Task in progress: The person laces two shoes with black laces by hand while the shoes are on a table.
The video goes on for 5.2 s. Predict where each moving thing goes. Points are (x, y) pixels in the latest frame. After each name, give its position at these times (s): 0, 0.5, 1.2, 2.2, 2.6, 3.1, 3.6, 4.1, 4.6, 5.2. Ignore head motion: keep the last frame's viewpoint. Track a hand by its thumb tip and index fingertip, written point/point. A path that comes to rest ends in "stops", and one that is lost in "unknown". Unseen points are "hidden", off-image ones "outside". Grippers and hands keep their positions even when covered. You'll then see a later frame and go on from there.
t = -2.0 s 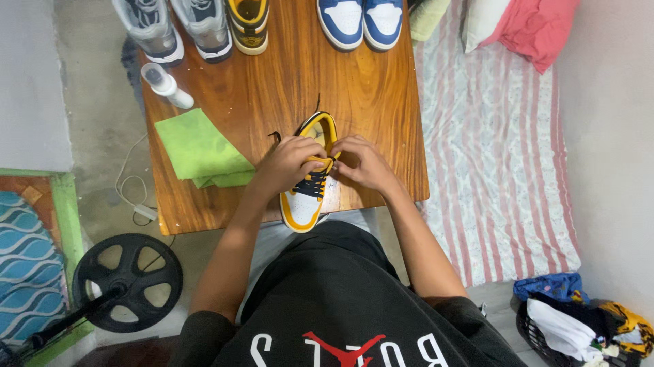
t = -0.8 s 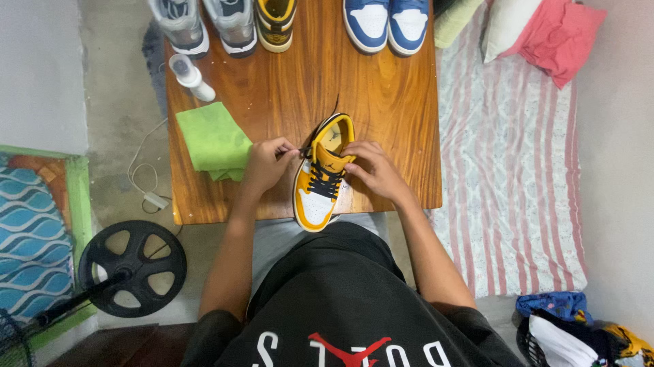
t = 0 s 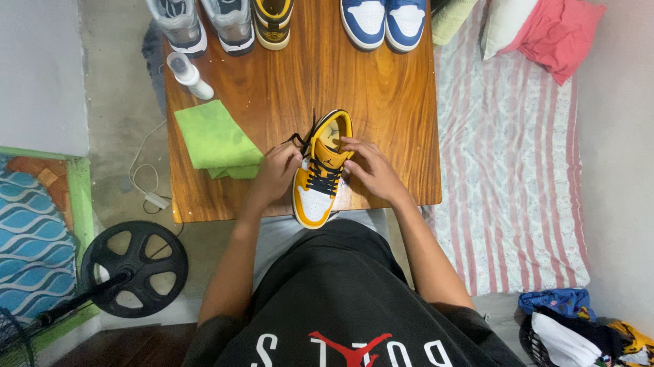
left hand: (299, 155)/(296, 159) (300, 154)/(297, 161) (319, 177)/(304, 170) (301, 164)/(299, 167) (287, 161)/(285, 171) (280, 188)/(276, 194) (317, 232)/(327, 223) (285, 154)/(284, 153) (318, 102)/(315, 108) (311, 117)/(307, 116)
right hand: (345, 163)/(344, 149) (360, 165)/(342, 149) (347, 161)/(350, 159) (352, 169)/(346, 144) (345, 165)/(346, 142) (338, 169)/(344, 143) (341, 167)/(340, 145) (327, 163)/(325, 147) (330, 165)/(326, 157) (311, 151)/(312, 145)

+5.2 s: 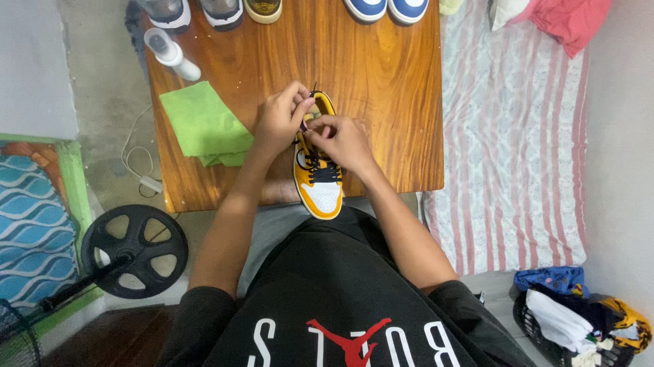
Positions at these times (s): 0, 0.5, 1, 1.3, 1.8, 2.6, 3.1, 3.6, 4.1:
yellow and white sneaker: (318, 158) (318, 155) (317, 153) (319, 150) (319, 153) (321, 154) (327, 153) stops
black shoelace: (321, 166) (321, 164) (320, 162) (322, 160) (324, 162) (329, 162) stops
left hand: (309, 98)/(304, 96) (306, 149)/(299, 139) (304, 131)/(302, 131) (304, 124)/(303, 125) (308, 134)/(315, 128) (328, 145)/(327, 130) (348, 147)/(339, 130) (358, 122)/(359, 113) (350, 129)/(352, 114)
right hand: (309, 135)/(310, 128) (311, 98)/(312, 101) (331, 116)/(335, 113) (328, 112)/(331, 104) (342, 117)/(344, 112) (363, 135)/(366, 130) (377, 128)/(380, 119) (357, 118)/(367, 116) (359, 123)/(365, 118)

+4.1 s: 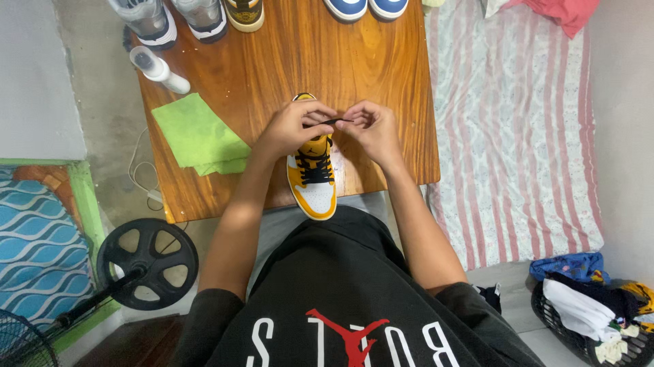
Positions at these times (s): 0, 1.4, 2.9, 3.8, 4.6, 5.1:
yellow and white sneaker: (311, 158) (316, 157) (301, 159) (297, 162) (305, 159) (304, 156)
black shoelace: (314, 167) (338, 160) (296, 170) (257, 177) (239, 184) (233, 178)
left hand: (327, 131)/(329, 116) (319, 133)/(320, 131) (291, 155)/(288, 136) (306, 149)/(302, 143) (327, 173)/(283, 131) (324, 169)/(289, 122)
right hand: (339, 124)/(344, 118) (332, 147)/(337, 123) (409, 134)/(416, 129) (330, 158)/(325, 136) (311, 155)/(310, 141) (308, 157)/(306, 145)

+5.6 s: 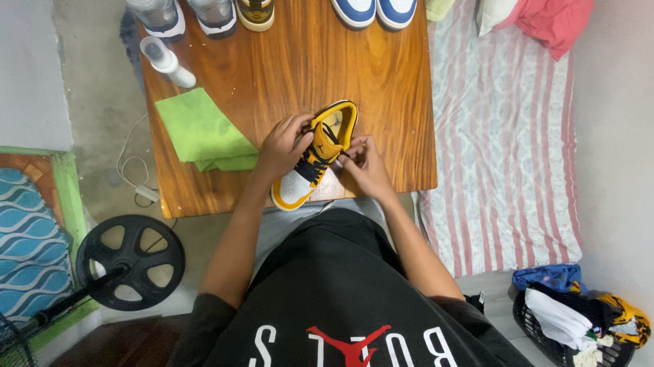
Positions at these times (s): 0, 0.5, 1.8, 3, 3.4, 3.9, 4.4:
yellow and white sneaker: (316, 156) (317, 156) (336, 129) (334, 120) (333, 104) (343, 50) (373, 102)
black shoelace: (311, 166) (310, 165) (447, 128) stops
left hand: (310, 136)/(311, 115) (284, 165)/(282, 158) (340, 187)/(306, 150) (305, 140)/(307, 107) (303, 115)/(302, 81) (333, 81)/(322, 65) (377, 124)/(362, 102)
right hand: (344, 159)/(353, 147) (332, 178)/(324, 185) (337, 163)/(348, 139) (404, 99)/(407, 71) (393, 90)/(395, 56) (348, 82)/(374, 50) (384, 107)/(392, 95)

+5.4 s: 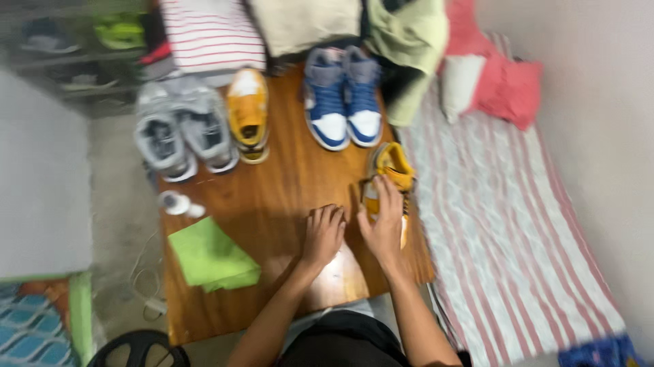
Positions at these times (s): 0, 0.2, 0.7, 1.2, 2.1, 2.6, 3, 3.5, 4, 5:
yellow and white sneaker: (388, 192) (343, 185) stops
yellow and white sneaker: (248, 114) (248, 114) (204, 123) (229, 155) (254, 233) (270, 232) (263, 230) stops
black shoelace: hidden hidden hidden hidden (255, 253) (283, 247) (307, 241) (294, 242) (295, 232) (280, 231)
left hand: (344, 224)/(340, 208) (294, 199)/(290, 182) (223, 174)/(209, 151) (234, 214)/(223, 191) (249, 225)/(245, 222) (263, 240)/(260, 230) (267, 255)/(258, 232) (286, 275)/(280, 243) (185, 262)/(194, 271) (267, 268)/(256, 246)
right hand: (363, 205)/(382, 178) (313, 196)/(311, 171) (223, 173)/(212, 150) (247, 208)/(240, 195) (274, 284)/(261, 271) (275, 257)/(265, 247) (306, 248)/(298, 234) (300, 244)/(295, 229) (341, 221)/(338, 214) (332, 233)/(328, 209)

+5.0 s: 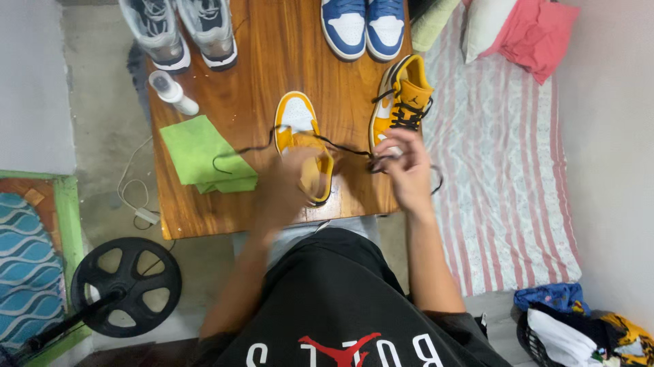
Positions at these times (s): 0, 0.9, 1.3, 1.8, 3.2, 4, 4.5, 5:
black shoelace: (337, 146) (317, 156) (329, 164) (316, 153) (430, 60) (347, 88) (312, 93) (312, 133)
left hand: (321, 179)/(313, 154) (299, 154)/(316, 148) (300, 177)/(308, 162) (304, 183)/(303, 185) (245, 63)/(243, 77) (267, 97)/(262, 112) (224, 101)/(228, 112) (277, 124)/(282, 121)
right hand: (388, 160)/(393, 133) (333, 185)/(333, 179) (371, 163)/(370, 163) (341, 190)/(335, 169) outside/(649, 43) (411, 72)/(406, 74) (409, 82)/(410, 75) (331, 126)/(325, 106)

